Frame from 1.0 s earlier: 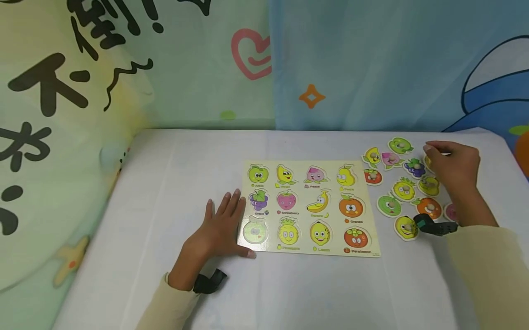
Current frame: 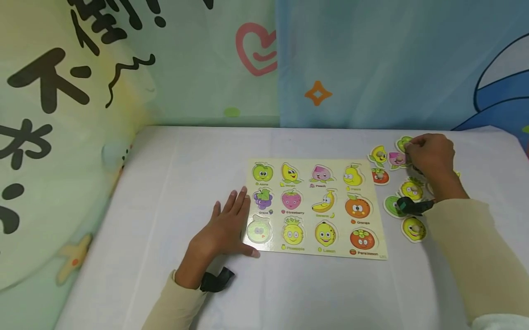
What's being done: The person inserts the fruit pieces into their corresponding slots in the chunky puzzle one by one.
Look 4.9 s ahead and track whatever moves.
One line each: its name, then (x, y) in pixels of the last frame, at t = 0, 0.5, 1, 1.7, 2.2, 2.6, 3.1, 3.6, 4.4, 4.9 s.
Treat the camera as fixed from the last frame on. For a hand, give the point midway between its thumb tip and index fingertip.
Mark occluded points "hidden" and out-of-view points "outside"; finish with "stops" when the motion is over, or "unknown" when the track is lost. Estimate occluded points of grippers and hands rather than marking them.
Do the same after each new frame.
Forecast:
green apple puzzle piece: (406, 145) (406, 142) (371, 142) (311, 155) (282, 160) (266, 168) (263, 172) stops
right hand: (415, 145) (414, 145) (379, 143) (321, 155) (293, 161) (279, 166) (273, 170) stops

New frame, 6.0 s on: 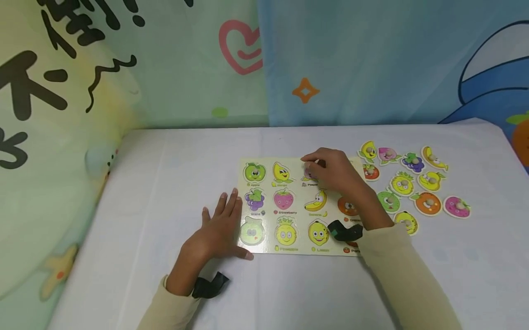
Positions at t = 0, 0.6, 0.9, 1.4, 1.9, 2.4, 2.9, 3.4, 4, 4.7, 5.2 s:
yellow mango puzzle piece: (369, 151) (369, 151) (369, 151) (368, 151) (366, 150) (366, 149) (355, 141) (316, 148) (282, 168) stops
right hand: (314, 162) (362, 144) (372, 144) (378, 147) (375, 145) (373, 146) (362, 137) (324, 144) (292, 165) (291, 171) (290, 172)

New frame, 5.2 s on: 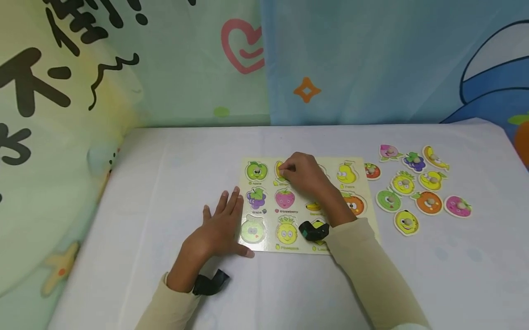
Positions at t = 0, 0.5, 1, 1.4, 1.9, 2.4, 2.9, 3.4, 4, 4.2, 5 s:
pink peach puzzle piece: (388, 152) (388, 152) (388, 152) (388, 152) (388, 152) (388, 152) (388, 156) (384, 158) (381, 159) (382, 156) (354, 154)
right hand: (291, 171) (293, 170) (306, 172) (330, 161) (370, 156) (397, 148) (397, 151) (391, 153) (388, 153) (391, 151) (363, 153)

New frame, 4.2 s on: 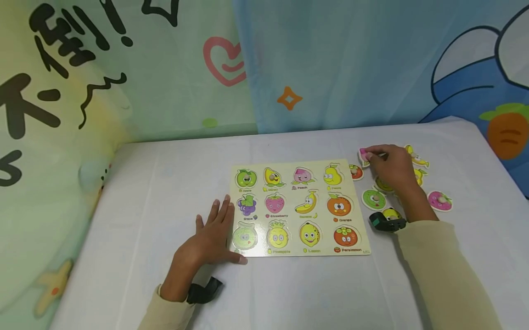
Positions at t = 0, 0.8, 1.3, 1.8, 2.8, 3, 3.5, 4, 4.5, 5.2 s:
pink peach puzzle piece: (365, 157) (338, 156) (319, 165) (307, 172) (302, 174) stops
right hand: (373, 151) (347, 154) (329, 161) (317, 169) (310, 173) (310, 174) (309, 174) (315, 169) (341, 154) (383, 159)

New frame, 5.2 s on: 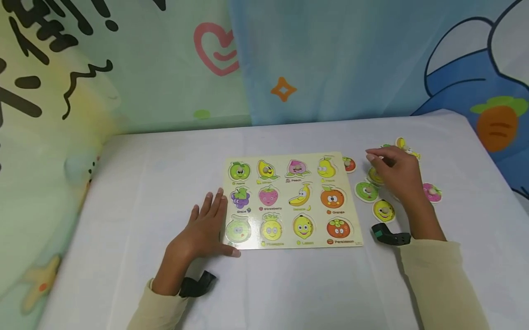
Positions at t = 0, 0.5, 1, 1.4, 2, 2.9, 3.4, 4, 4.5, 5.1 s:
yellow pear puzzle piece: (405, 170) (405, 170) (405, 170) (405, 169) (403, 170) (384, 157) (359, 158) (332, 166) stops
right hand: (376, 152) (404, 157) (412, 162) (412, 164) (411, 166) (393, 154) (368, 154) (343, 161) (340, 163) (334, 167)

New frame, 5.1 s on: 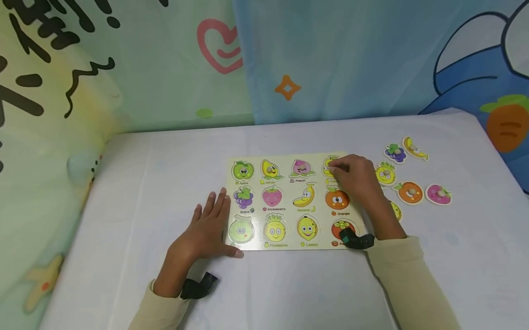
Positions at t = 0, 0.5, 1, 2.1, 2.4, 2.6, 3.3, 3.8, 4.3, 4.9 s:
purple grape puzzle piece: (395, 153) (395, 153) (395, 153) (395, 153) (394, 154) (394, 154) (393, 152) (379, 151) (342, 155) (292, 175)
right hand: (339, 167) (340, 166) (343, 166) (403, 154) (401, 153) (400, 153) (403, 148) (389, 145) (353, 150) (303, 171)

